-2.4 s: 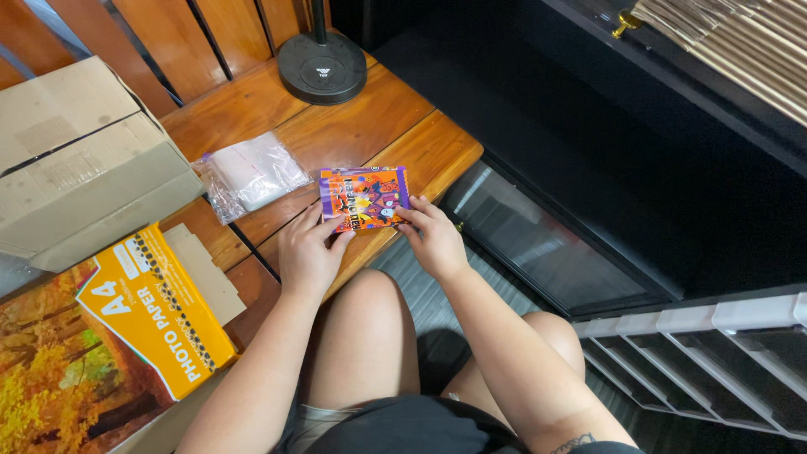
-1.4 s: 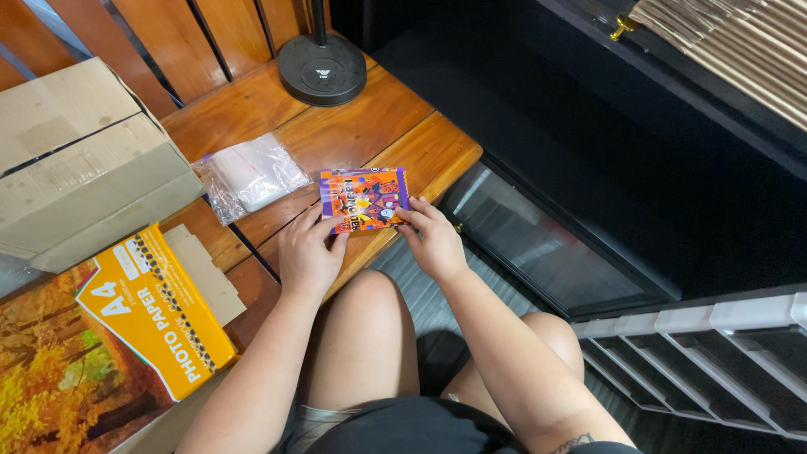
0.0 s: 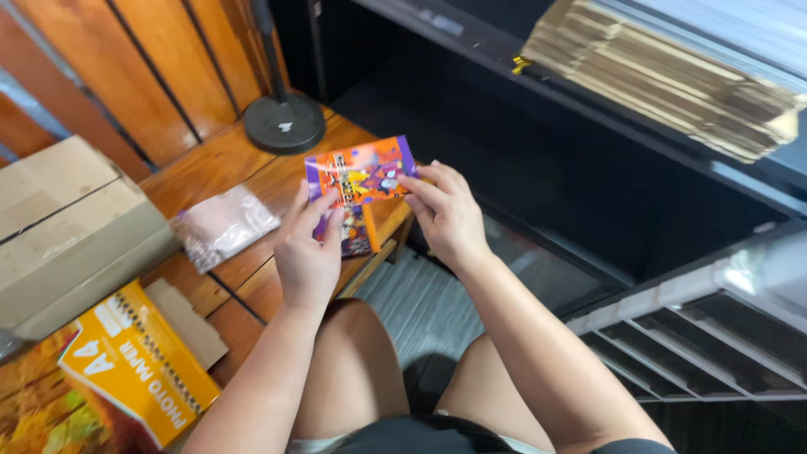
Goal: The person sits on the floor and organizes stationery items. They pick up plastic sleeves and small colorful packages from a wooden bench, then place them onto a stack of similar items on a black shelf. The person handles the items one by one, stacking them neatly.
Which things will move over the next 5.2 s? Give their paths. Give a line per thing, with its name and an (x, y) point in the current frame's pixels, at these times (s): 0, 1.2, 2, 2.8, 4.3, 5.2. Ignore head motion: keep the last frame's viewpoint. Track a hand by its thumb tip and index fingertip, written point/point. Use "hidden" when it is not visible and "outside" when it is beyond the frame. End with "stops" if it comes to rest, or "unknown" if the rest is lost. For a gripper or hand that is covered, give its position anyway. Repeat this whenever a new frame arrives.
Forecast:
orange Halloween packet with purple ends: (361, 172) outside outside outside hidden hidden
left hand: (339, 209)/(334, 190) outside outside outside (322, 272)/(309, 250) (322, 271)/(310, 254)
right hand: (407, 196)/(402, 181) outside outside outside (367, 262)/(365, 236) (368, 262)/(365, 240)

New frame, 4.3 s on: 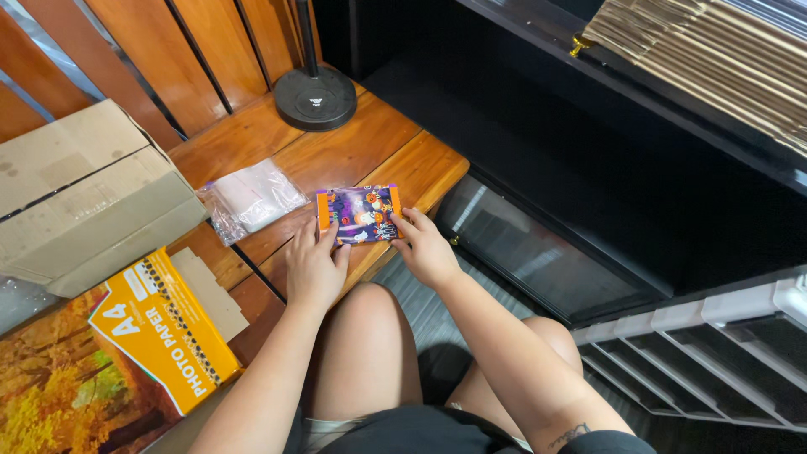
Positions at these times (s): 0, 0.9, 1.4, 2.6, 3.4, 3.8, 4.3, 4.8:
left hand: (347, 247)/(336, 224) (347, 246)/(336, 228) (346, 246)/(336, 228) (345, 247)/(335, 228) (345, 247)/(335, 228) (345, 247)/(335, 228) (346, 241)/(337, 229) (341, 225)/(332, 215)
right hand: (394, 242)/(393, 215) (394, 241)/(393, 219) (393, 242)/(393, 219) (392, 242)/(392, 219) (392, 242)/(392, 219) (394, 242)/(392, 218) (399, 235)/(394, 220) (402, 217)/(395, 206)

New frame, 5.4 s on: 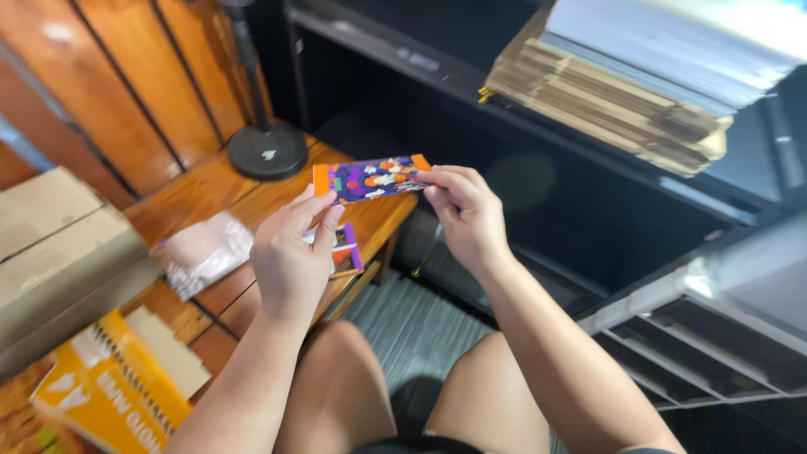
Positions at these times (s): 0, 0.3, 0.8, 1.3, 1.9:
purple Halloween packet with orange ends: (372, 179) (491, 91) outside outside outside
left hand: (341, 208)/(334, 197) (437, 130)/(434, 112) outside outside outside
right hand: (430, 186)/(422, 172) (571, 113)/(565, 97) outside outside outside

